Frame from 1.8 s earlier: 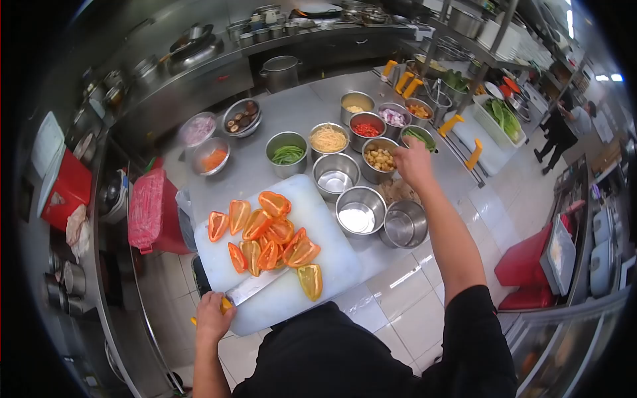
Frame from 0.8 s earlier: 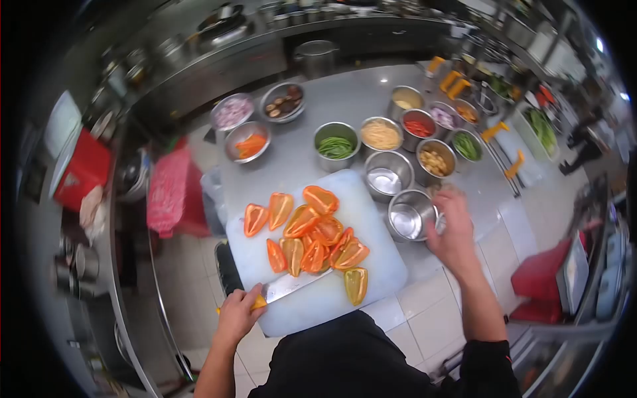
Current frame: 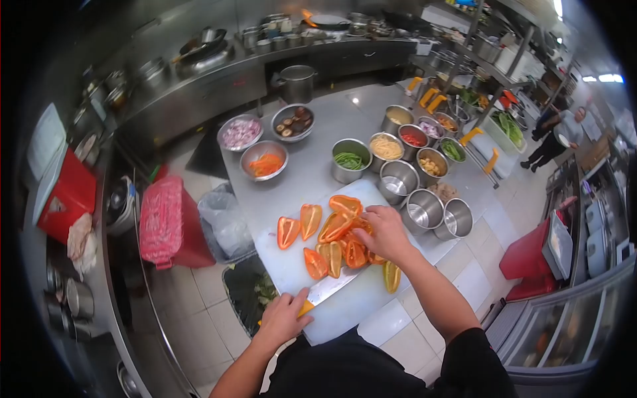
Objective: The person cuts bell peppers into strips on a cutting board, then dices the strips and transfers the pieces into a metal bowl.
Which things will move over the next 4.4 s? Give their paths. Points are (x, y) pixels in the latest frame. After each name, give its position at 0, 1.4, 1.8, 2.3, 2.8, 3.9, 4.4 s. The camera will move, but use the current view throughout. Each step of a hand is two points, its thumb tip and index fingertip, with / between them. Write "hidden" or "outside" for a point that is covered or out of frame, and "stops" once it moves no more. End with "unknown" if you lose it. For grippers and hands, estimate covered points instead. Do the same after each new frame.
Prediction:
chef's knife with yellow handle: (318, 294) (285, 315) (292, 276) (304, 286) (321, 289) stops
yellow-green pepper piece: (392, 277) (392, 277) (385, 273) (376, 278) (376, 278) (376, 278) (369, 279)
long orange pepper piece: (374, 242) (374, 242) (374, 242) (370, 240) (376, 233) (382, 212) (384, 215)
left hand: (311, 320)/(305, 291) (275, 329)/(271, 322) (278, 286)/(276, 281) (275, 312)/(280, 296) (306, 319)/(309, 300) stops
right hand: (357, 232)/(361, 216) (396, 248)/(390, 229) (377, 286)/(394, 256) (379, 230)/(377, 217) (388, 222)/(387, 214) (396, 224)/(395, 223) (385, 289)/(373, 279)

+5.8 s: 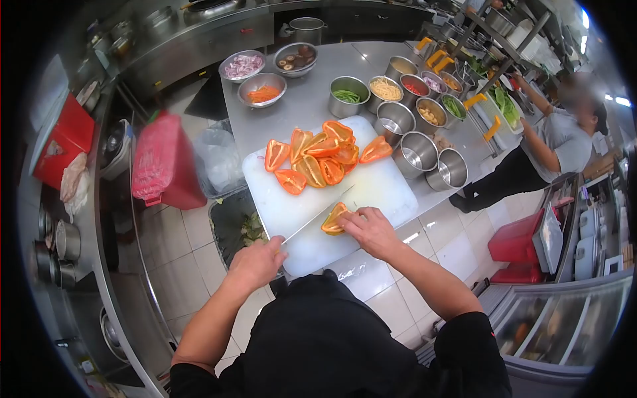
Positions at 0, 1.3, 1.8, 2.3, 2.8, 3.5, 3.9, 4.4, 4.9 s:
chef's knife with yellow handle: (301, 229) (306, 232) (311, 231) (314, 232) (317, 234) (317, 234) (321, 235) stops
left hand: (278, 255)/(278, 244) (281, 262)/(281, 252) (284, 255)/(284, 250) (287, 257)/(287, 252) (292, 258)/(290, 253) (294, 261)/(291, 256) (294, 262)/(294, 255) (294, 256)/(292, 252) (290, 263)/(289, 259)

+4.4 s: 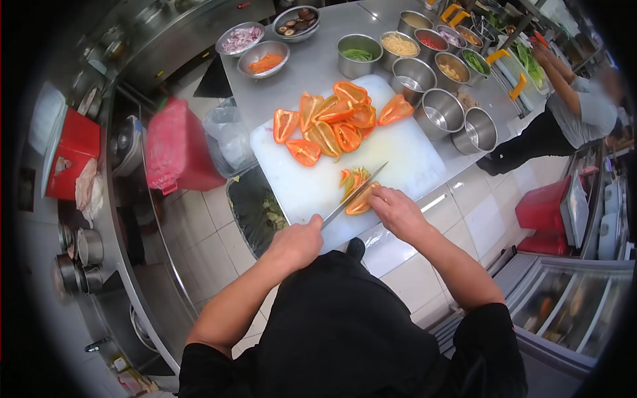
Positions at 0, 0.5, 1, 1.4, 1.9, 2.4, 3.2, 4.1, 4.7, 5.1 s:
chef's knife with yellow handle: (338, 210) (340, 213) (341, 209) (340, 214) (343, 210) (339, 217) (337, 210) (328, 227) (326, 213) (338, 214)
left hand: (311, 234)/(310, 230) (307, 243)/(306, 238) (312, 235)/(311, 229) (305, 244)/(306, 238) (316, 237)/(313, 231) (314, 247)/(306, 241) (318, 236)/(307, 231) (298, 248)/(291, 243) (307, 238)/(297, 236) (317, 237)/(308, 235)
right hand: (381, 209)/(372, 202) (377, 205)/(368, 199) (373, 204)/(369, 199) (375, 204)/(371, 200) (374, 203)/(372, 199) (376, 201)/(373, 197) (376, 201)/(375, 200) (381, 164)/(381, 159) (371, 195)/(369, 185) (367, 196)/(370, 196)

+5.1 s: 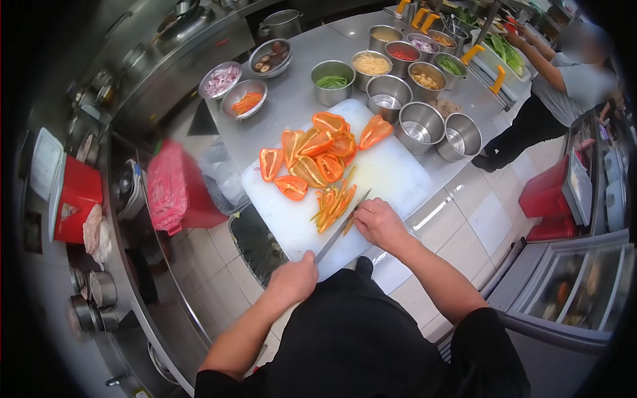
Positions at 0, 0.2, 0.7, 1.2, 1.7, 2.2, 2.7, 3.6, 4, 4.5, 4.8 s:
chef's knife with yellow handle: (330, 242) (325, 236) (321, 249) (275, 260) (278, 252) (303, 261) (382, 203) (293, 271) (294, 269) (294, 278) (308, 275)
bunch of yellow-orange pepper strips: (333, 206) (333, 206) (333, 206) (335, 207) (329, 208) (351, 193) (417, 123) (416, 129) stops
left hand: (313, 266)/(305, 265) (307, 261)/(299, 256) (310, 273)/(303, 255) (262, 291)/(257, 277) (265, 262)/(272, 267) (299, 258)/(300, 263) (382, 199)/(383, 202) (280, 298)/(283, 304) (285, 291)/(289, 296) (289, 298)/(293, 305) (304, 294)/(307, 303)
right hand: (356, 221)/(358, 221) (355, 222)/(355, 214) (335, 253)/(332, 216) (332, 229)/(352, 180) (312, 223)/(343, 187) (346, 202)/(355, 187) (414, 126)/(418, 117) (374, 215)/(369, 191) (405, 177)/(400, 166) (416, 194)/(414, 186) (355, 217)/(346, 199)

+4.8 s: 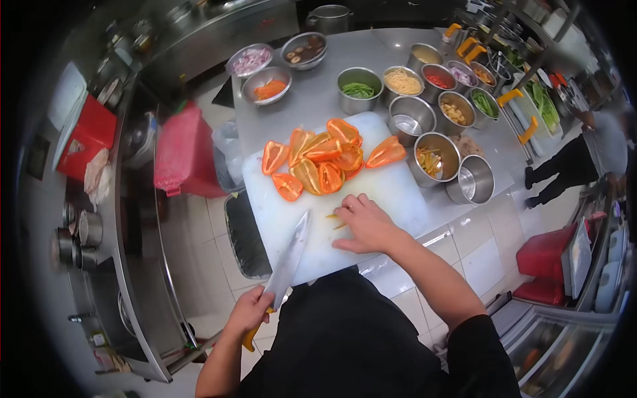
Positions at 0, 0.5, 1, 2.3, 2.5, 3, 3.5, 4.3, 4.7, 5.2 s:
chef's knife with yellow handle: (282, 276) (315, 275) (328, 246) (244, 246) (246, 270) (286, 257) (316, 247) (251, 272) (229, 240) (228, 236)
orange pepper wedge: (274, 157) (274, 157) (274, 157) (274, 157) (274, 157) (274, 157) (274, 157) (277, 165) (292, 183) (316, 213)
orange pepper wedge: (288, 186) (288, 186) (288, 186) (288, 186) (288, 186) (288, 186) (288, 186) (288, 186) (282, 186) (301, 230)
left hand: (272, 293)/(273, 302) (303, 288)/(292, 297) (313, 264)/(304, 270) (234, 269)/(233, 276) (234, 289)/(232, 296) (269, 276)/(260, 279) (294, 266)/(282, 263) (234, 295)/(230, 294) (222, 264)/(220, 260) (219, 258)/(220, 254)
right hand: (342, 234)/(338, 214) (356, 234)/(355, 225) (422, 155)/(424, 142) (329, 216)/(332, 213) (319, 204)/(323, 204) (347, 208)/(351, 210) (414, 161)/(423, 143) (289, 158)/(289, 155) (279, 214)/(288, 203) (318, 228)/(320, 224)

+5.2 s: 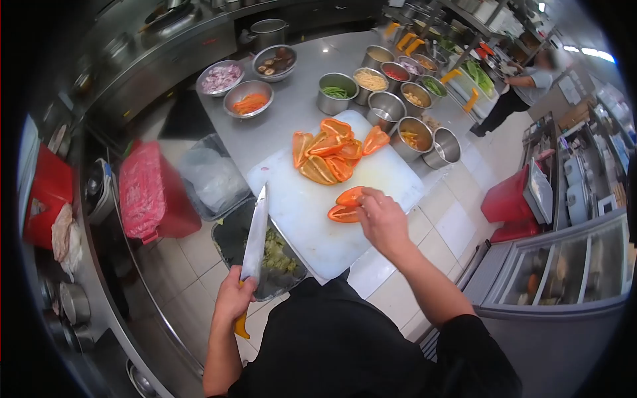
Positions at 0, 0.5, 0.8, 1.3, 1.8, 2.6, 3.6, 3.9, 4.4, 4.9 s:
chef's knife with yellow handle: (253, 254) (291, 240) (292, 233) (315, 240) (320, 238) (318, 240) (305, 249) (318, 241) (320, 238) (324, 233)
orange pepper wedge: (352, 196) (337, 207) (336, 206) (350, 216) (345, 219) (345, 216) (383, 187) stops
orange pepper wedge: (343, 214) (330, 215) (329, 214) (346, 224) (342, 227) (338, 223) (339, 213) stops
left hand: (252, 279)/(249, 275) (270, 264)/(269, 253) (272, 255)/(272, 243) (296, 264)/(295, 256) (304, 270)/(301, 260) (303, 268)/(300, 257) (294, 280)/(288, 270) (301, 278)/(297, 267) (304, 265)/(301, 260) (305, 264)/(302, 259)
right hand: (359, 208)/(361, 202) (351, 222)/(347, 214) (349, 218)/(342, 202) (361, 225)/(354, 214) (363, 229)/(354, 223) (360, 228)/(348, 218) (358, 226)/(349, 218) (357, 219)/(348, 215) (355, 215)/(346, 213) (356, 220)/(348, 218)

